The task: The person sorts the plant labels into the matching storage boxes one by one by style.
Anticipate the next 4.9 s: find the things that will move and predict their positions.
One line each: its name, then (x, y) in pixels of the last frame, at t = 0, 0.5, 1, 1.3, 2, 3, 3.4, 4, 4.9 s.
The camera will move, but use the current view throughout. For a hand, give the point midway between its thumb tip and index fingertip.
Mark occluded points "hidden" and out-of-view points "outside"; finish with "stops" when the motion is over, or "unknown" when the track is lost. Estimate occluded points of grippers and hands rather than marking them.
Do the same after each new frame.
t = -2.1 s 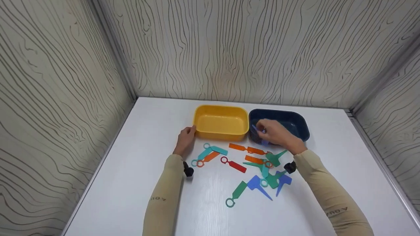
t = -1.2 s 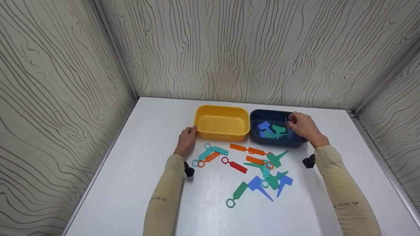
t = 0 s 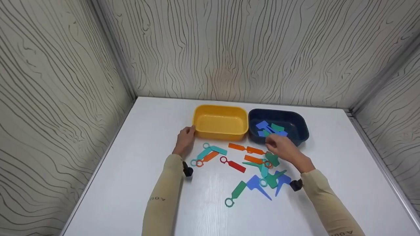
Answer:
green T-shaped plant label: (257, 165) (257, 165) (257, 165) (245, 164) (245, 164) (262, 144) (269, 136) (281, 122) (292, 124)
right hand: (270, 150) (258, 165) (251, 170) (251, 170) (253, 170) (254, 153) (267, 141) (285, 126) (299, 122)

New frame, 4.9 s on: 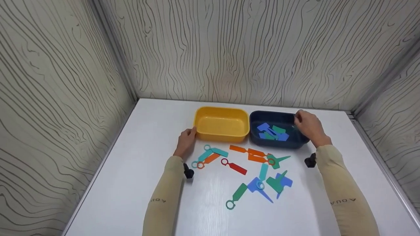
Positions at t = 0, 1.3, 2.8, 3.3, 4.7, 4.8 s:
green T-shaped plant label: (293, 126) (284, 133) stops
green T-shaped plant label: (276, 161) (276, 161) (275, 160) (276, 159) (273, 138) (273, 135)
right hand: (301, 124) (286, 149) (279, 170) (278, 168) (280, 141) (279, 139)

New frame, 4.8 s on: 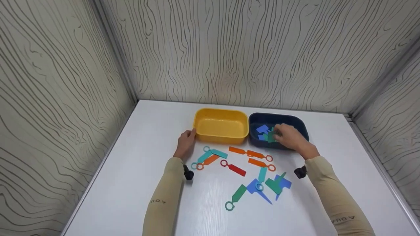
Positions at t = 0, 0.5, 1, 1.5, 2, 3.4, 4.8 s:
green T-shaped plant label: (272, 136) (267, 136) (262, 137) stops
right hand: (278, 141) (272, 136) (271, 138) (272, 152) (271, 170) (256, 192) (248, 191)

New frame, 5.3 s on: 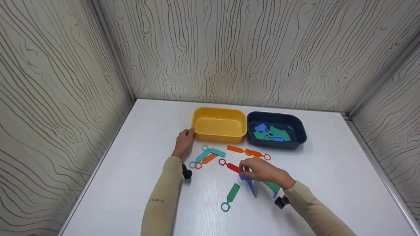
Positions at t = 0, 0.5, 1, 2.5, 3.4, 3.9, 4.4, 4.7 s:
blue T-shaped plant label: (248, 181) (248, 167) (262, 148) (284, 127) (287, 133) stops
right hand: (245, 179) (248, 166) (264, 146) (295, 122) (286, 145) (280, 164) (273, 182) (272, 187)

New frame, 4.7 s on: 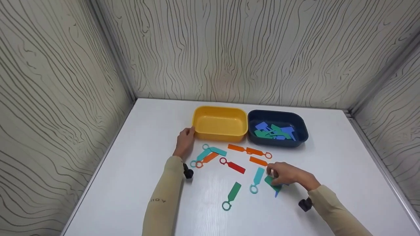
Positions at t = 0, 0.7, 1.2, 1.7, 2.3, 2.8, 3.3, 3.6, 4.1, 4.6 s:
green T-shaped plant label: (273, 183) (274, 184) (274, 175) (272, 151) (266, 130) (262, 127) (262, 134) stops
right hand: (273, 185) (274, 184) (275, 174) (277, 152) (273, 132) (270, 127) (269, 123) (271, 129) (277, 147) (278, 168)

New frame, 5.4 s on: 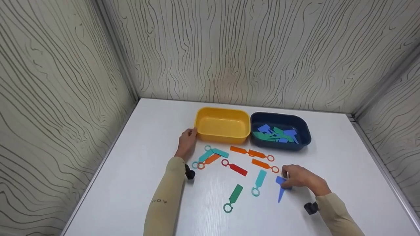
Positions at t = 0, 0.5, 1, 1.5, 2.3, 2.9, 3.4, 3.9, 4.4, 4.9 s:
blue T-shaped plant label: (282, 186) (282, 186) (281, 186) (279, 172) (281, 139) (281, 127) (278, 125) (275, 137) stops
right hand: (287, 187) (286, 187) (284, 186) (284, 172) (289, 143) (288, 130) (284, 128) (286, 131) (292, 133) (298, 136)

